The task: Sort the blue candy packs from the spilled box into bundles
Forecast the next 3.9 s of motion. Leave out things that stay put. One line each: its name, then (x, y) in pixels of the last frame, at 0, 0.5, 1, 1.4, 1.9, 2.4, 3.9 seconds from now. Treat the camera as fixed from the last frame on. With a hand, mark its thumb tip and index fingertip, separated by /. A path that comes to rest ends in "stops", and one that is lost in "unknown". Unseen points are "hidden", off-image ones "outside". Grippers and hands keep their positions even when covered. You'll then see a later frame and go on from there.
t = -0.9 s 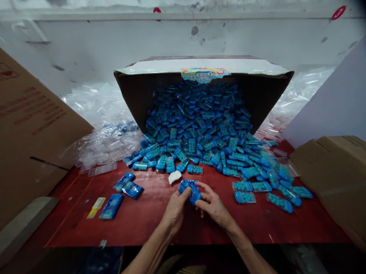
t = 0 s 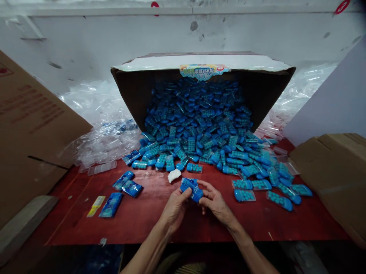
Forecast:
blue candy pack: (192, 190) (191, 191) (191, 194) (195, 191) (197, 191) (197, 194) (196, 199)
left hand: (191, 188)/(195, 188) (190, 189)/(194, 188) (190, 187)/(194, 187) (192, 190)/(196, 192) (194, 192)/(195, 188) (194, 196)/(194, 191) (197, 200)/(196, 196)
right hand: (198, 201)/(197, 182) (197, 203)/(196, 184) (195, 207)/(192, 186) (199, 195)/(197, 195) (198, 199)/(199, 189) (201, 199)/(199, 190) (200, 203)/(199, 192)

